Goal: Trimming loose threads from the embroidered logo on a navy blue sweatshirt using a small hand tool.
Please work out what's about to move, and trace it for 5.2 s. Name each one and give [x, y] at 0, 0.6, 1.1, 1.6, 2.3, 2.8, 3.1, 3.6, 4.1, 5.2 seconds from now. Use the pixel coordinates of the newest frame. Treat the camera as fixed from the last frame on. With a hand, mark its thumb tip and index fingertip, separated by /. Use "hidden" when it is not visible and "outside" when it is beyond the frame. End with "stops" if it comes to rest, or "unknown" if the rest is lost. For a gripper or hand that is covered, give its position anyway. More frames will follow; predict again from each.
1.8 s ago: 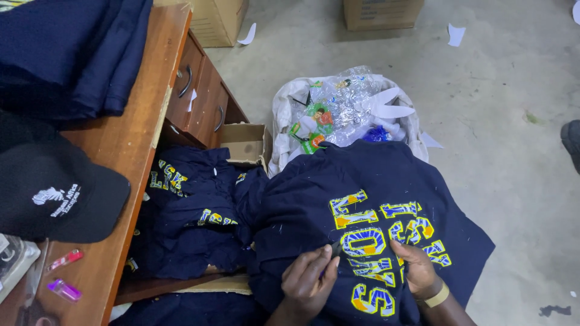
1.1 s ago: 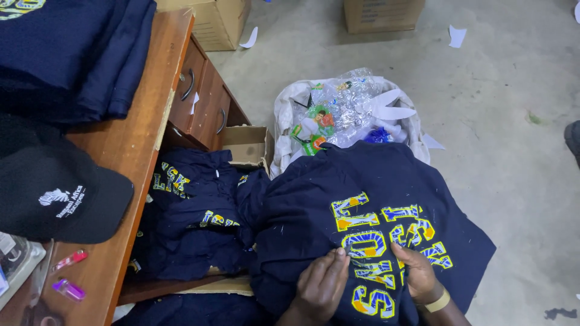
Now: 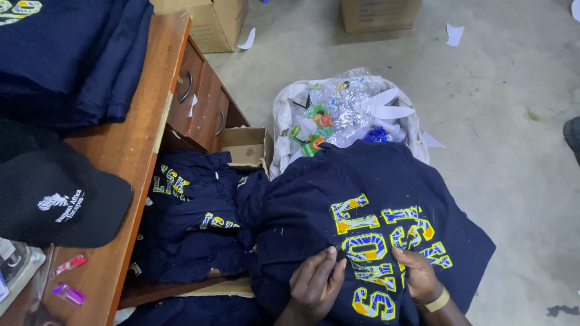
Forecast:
small purple thread snips: [337, 256] [337, 250] [336, 249] [338, 259] [358, 252] [367, 250] [374, 248] [378, 248] [370, 243] [366, 239]
left hand: [343, 259]/[334, 251] [339, 255]/[335, 249] [338, 253]/[332, 247] [345, 259]/[338, 250] [364, 256]/[356, 246] [371, 256]/[364, 245] [375, 253]/[372, 244] [381, 258]/[377, 244] [367, 250]/[373, 240] [361, 245]/[367, 237]
right hand: [395, 247]/[379, 237] [394, 248]/[380, 233] [397, 266]/[380, 239] [386, 264]/[372, 242] [381, 267]/[369, 246] [380, 266]/[378, 240] [382, 268]/[376, 244] [388, 268]/[380, 241] [385, 272]/[377, 251] [392, 272]/[380, 244]

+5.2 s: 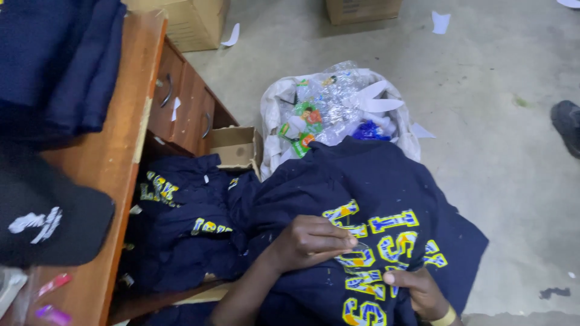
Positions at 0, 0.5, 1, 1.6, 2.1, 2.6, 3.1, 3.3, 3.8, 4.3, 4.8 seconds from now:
small purple thread snips: [353, 246] [354, 253] [340, 250] [338, 241] [332, 238] [315, 225] [320, 233] [322, 234] [323, 234] [318, 241] [308, 238]
left hand: [349, 252]/[354, 245] [356, 262]/[354, 252] [345, 260]/[341, 249] [334, 246]/[334, 240] [336, 247]/[331, 235] [322, 226]/[316, 215] [322, 239]/[317, 229] [324, 239]/[321, 230] [324, 240]/[319, 230] [324, 242]/[318, 231] [314, 242]/[308, 235]
right hand: [384, 274]/[372, 245] [407, 227]/[384, 224] [374, 238]/[362, 238] [375, 231]/[358, 233] [380, 247]/[362, 248] [383, 246]/[353, 242] [386, 242]/[352, 241] [385, 244]/[352, 243] [383, 245]/[351, 242] [391, 249]/[358, 243] [401, 251]/[392, 251]

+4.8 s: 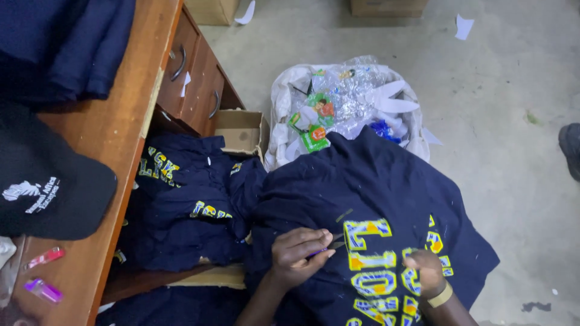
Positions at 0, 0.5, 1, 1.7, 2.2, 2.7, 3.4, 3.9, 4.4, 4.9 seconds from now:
small purple thread snips: [330, 245] [333, 265] [336, 260] [342, 258] [337, 254] [335, 252] [333, 243] [340, 244] [365, 231] [360, 238]
left hand: [335, 249]/[331, 241] [336, 270]/[332, 263] [340, 266]/[336, 257] [343, 266]/[341, 257] [337, 262]/[335, 253] [337, 253]/[334, 246] [337, 246]/[334, 238] [343, 247]/[341, 235] [360, 238]/[364, 228] [357, 241]/[358, 238]
right hand: [408, 260]/[398, 259] [407, 261]/[399, 263] [405, 260]/[386, 255] [403, 260]/[375, 257] [403, 261]/[367, 254] [405, 267]/[369, 258] [403, 280]/[376, 255] [391, 275]/[386, 265] [385, 276]/[380, 267] [390, 278]/[384, 274]

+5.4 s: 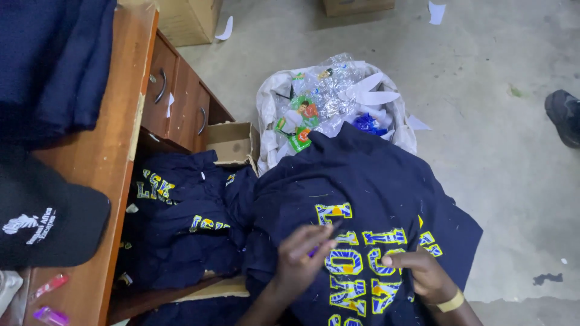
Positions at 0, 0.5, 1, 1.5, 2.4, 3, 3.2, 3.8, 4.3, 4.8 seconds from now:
small purple thread snips: [330, 235] [334, 252] [335, 250] [343, 261] [343, 261] [351, 277] [337, 265] [350, 266] [347, 269] [347, 273]
left hand: [335, 249]/[335, 237] [335, 259]/[333, 250] [337, 263]/[333, 252] [343, 269]/[341, 261] [342, 262]/[341, 257] [352, 282]/[351, 274] [341, 271]/[338, 262] [346, 277]/[350, 267] [345, 276]/[346, 268] [336, 284]/[346, 273]
right hand: [379, 262]/[366, 234] [396, 255]/[371, 238] [392, 253]/[374, 241] [391, 252]/[374, 247] [396, 253]/[377, 245] [399, 258]/[382, 248] [398, 259]/[381, 248] [399, 260]/[382, 246] [399, 259]/[382, 244] [403, 258]/[389, 239]

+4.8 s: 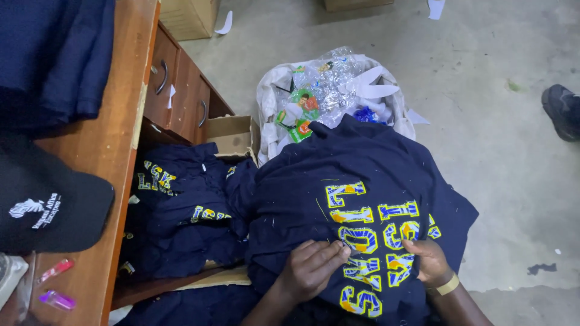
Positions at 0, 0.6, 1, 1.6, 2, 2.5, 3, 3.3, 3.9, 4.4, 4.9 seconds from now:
navy sweatshirt with ISK LIONS logo: [362, 207] [359, 209] [358, 210] [358, 211] [360, 214] [362, 220] [360, 221] [358, 220] [358, 215] stops
small purple thread snips: [348, 251] [355, 261] [357, 277] [360, 277] [370, 286] [366, 288] [355, 279] [349, 267] [367, 298] [357, 304] [357, 300]
left hand: [338, 262]/[347, 251] [352, 272]/[354, 261] [358, 285]/[356, 274] [362, 284]/[360, 271] [376, 291]/[365, 279] [371, 296]/[365, 288] [365, 278]/[359, 266] [358, 274]/[353, 259] [368, 303]/[365, 299] [361, 311]/[355, 303] [358, 306]/[356, 300]
right hand: [401, 241]/[388, 224] [397, 237]/[379, 229] [395, 240]/[378, 233] [398, 237]/[381, 231] [401, 239]/[383, 236] [406, 246]/[383, 241] [413, 281]/[385, 250] [389, 286]/[379, 262] [406, 262]/[392, 248] stops

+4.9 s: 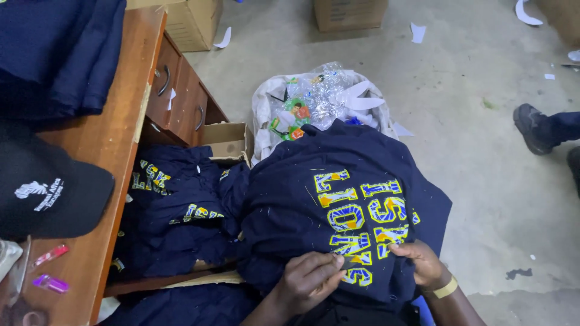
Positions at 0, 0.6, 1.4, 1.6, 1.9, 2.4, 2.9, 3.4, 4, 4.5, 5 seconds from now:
navy sweatshirt with ISK LIONS logo: [345, 201] [345, 201] [344, 200] hidden hidden hidden hidden hidden [345, 200] [335, 202] [351, 189]
small purple thread snips: [343, 264] [350, 261] [300, 243] [317, 262] [326, 261] [327, 262] [323, 254] [324, 265] [313, 256] [332, 265] [208, 215]
left hand: [345, 271]/[342, 263] [350, 267]/[348, 259] [310, 248]/[307, 238] [321, 266]/[317, 255] [327, 265]/[323, 261] [328, 268]/[323, 259] [324, 261]/[319, 253] [324, 270]/[320, 260] [314, 264]/[311, 255] [324, 261]/[342, 245] [212, 211]/[210, 203]

